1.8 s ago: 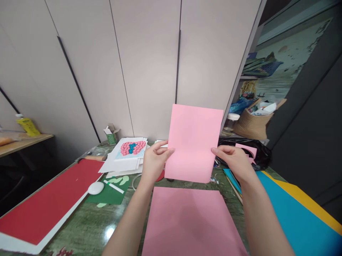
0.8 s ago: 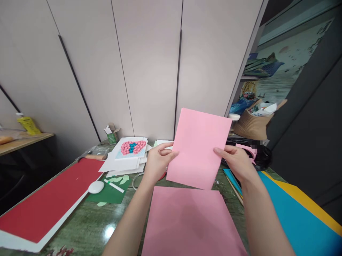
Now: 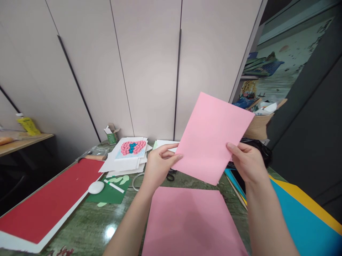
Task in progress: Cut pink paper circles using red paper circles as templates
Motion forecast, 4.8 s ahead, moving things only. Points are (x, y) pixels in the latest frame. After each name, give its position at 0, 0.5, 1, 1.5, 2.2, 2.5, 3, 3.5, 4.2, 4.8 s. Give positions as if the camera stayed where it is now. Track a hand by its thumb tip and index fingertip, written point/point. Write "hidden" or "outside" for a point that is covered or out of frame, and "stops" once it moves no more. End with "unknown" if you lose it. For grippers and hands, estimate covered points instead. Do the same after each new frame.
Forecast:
small pink paper sheet: (212, 138) (204, 133) (202, 130) (201, 129) (199, 127) (196, 128) (196, 128) (193, 128) (193, 126) (193, 124)
left hand: (182, 155)/(179, 146) (177, 151)/(174, 143) (177, 150)/(174, 143) (176, 149)/(174, 142) (175, 149)/(173, 142) stops
right hand: (227, 145)/(224, 142) (220, 149)/(219, 152) (218, 148)/(219, 154) (218, 149)/(218, 153) (216, 150)/(216, 153) (217, 150)/(217, 155) (215, 152)/(217, 159) (214, 154)/(216, 161) (213, 156)/(217, 163) (214, 155)/(221, 163)

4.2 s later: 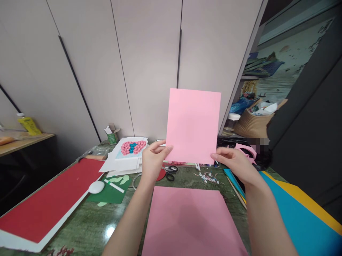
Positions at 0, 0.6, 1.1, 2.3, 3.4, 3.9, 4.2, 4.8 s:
small pink paper sheet: (192, 126) (193, 123) (191, 123) (191, 123) (186, 155) (190, 170) (188, 171) (184, 183)
left hand: (172, 147)/(169, 141) (173, 147)/(170, 142) (173, 147)/(170, 142) (170, 146)/(167, 141) (173, 147)/(166, 134) (178, 150)/(178, 153) (176, 148)/(175, 153) (183, 152)/(184, 157)
right hand: (213, 155)/(216, 162) (213, 154)/(220, 162) (212, 154)/(218, 162) (210, 158)/(213, 163) (209, 158)/(211, 164) (212, 162)/(208, 167) (215, 159)/(209, 162) (212, 174)/(206, 173)

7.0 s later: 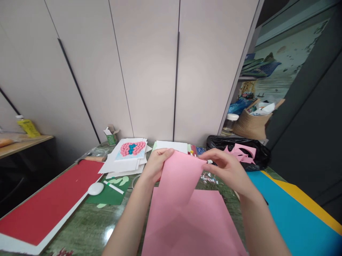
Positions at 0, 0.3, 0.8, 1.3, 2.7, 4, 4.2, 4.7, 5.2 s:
small pink paper sheet: (181, 178) (182, 192) (182, 198) (183, 203) (185, 207) (178, 205) (180, 208) (182, 173) (186, 173)
left hand: (174, 149)/(178, 156) (179, 153)/(182, 161) (182, 157)/(189, 164) (184, 159)/(193, 165) (185, 164)/(183, 172) (183, 161)/(184, 168) (186, 163)/(186, 171) (177, 152)/(178, 158) (180, 154)/(178, 150)
right hand: (202, 167)/(200, 161) (203, 179)/(206, 173) (206, 180)/(209, 180) (210, 176)/(211, 180) (215, 189)/(216, 185) (210, 191)/(213, 184) (216, 192)/(217, 187) (196, 157)/(194, 153) (198, 156)/(196, 157)

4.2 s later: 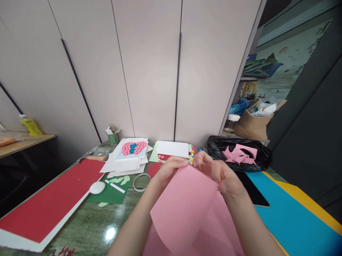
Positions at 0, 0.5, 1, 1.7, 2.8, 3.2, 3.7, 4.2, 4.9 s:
small pink paper sheet: (184, 206) (186, 173) (190, 173) (190, 173) (191, 180) (186, 184) (193, 182) (189, 185) (194, 184)
left hand: (189, 163)/(189, 170) (180, 152)/(182, 158) (184, 153)/(181, 150) (184, 154)/(182, 153) (190, 159)/(190, 161) (189, 163)/(191, 164) (190, 160)/(190, 160) (189, 162)/(191, 164) (191, 160)/(191, 161)
right hand: (220, 190)/(220, 186) (199, 157)/(197, 153) (201, 156)/(199, 157) (202, 155)/(200, 157) (195, 159)/(196, 161) (194, 163)/(194, 164) (201, 159)/(201, 162) (198, 163)/(197, 165) (200, 160)/(199, 164)

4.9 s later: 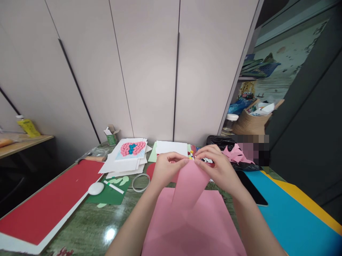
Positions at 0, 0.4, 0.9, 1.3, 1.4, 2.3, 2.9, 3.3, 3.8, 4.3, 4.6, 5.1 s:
small pink paper sheet: (190, 183) (190, 183) (189, 182) (189, 180) (189, 183) (186, 177) (187, 172) (169, 168) (185, 173) (186, 178) (188, 180) (190, 179)
left hand: (187, 160)/(188, 161) (186, 157)/(188, 161) (188, 160)/(188, 162) (189, 159)/(191, 162) (191, 161)/(191, 163) (183, 156)/(184, 159) (180, 153)/(181, 156) (159, 145)/(160, 146) (177, 152)/(178, 154) (178, 153)/(179, 156) stops
right hand: (197, 160)/(196, 164) (197, 160)/(195, 163) (195, 160)/(194, 164) (196, 161)/(195, 164) (194, 161)/(193, 164) (205, 159)/(206, 162) (203, 158)/(204, 159) (224, 150)/(223, 152) (198, 158)/(197, 158) (205, 155)/(206, 161) (206, 153)/(209, 162) (204, 153)/(205, 158)

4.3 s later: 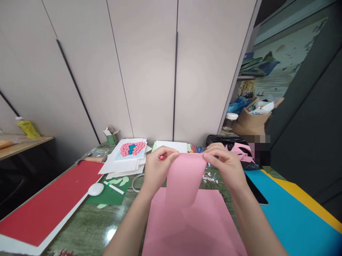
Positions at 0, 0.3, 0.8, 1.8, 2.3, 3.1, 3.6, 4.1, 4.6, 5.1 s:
small pink paper sheet: (185, 179) (186, 181) (188, 180) (185, 177) (188, 175) (187, 174) (187, 177) (189, 183) (186, 187) (186, 185)
left hand: (176, 153)/(177, 156) (177, 153)/(178, 156) (177, 154)/(178, 159) (177, 155)/(179, 158) (177, 154)/(178, 156) (172, 151)/(173, 153) (175, 153)/(176, 156) (181, 158)/(182, 161) (184, 160)/(185, 162) (186, 162)/(187, 163)
right hand: (204, 156)/(205, 162) (205, 153)/(207, 162) (203, 153)/(204, 158) (198, 159)/(204, 165) (198, 160)/(207, 166) (199, 162)/(204, 169) (200, 158)/(198, 155) (197, 157)/(196, 161) (193, 158)/(192, 163) (192, 160)/(192, 164)

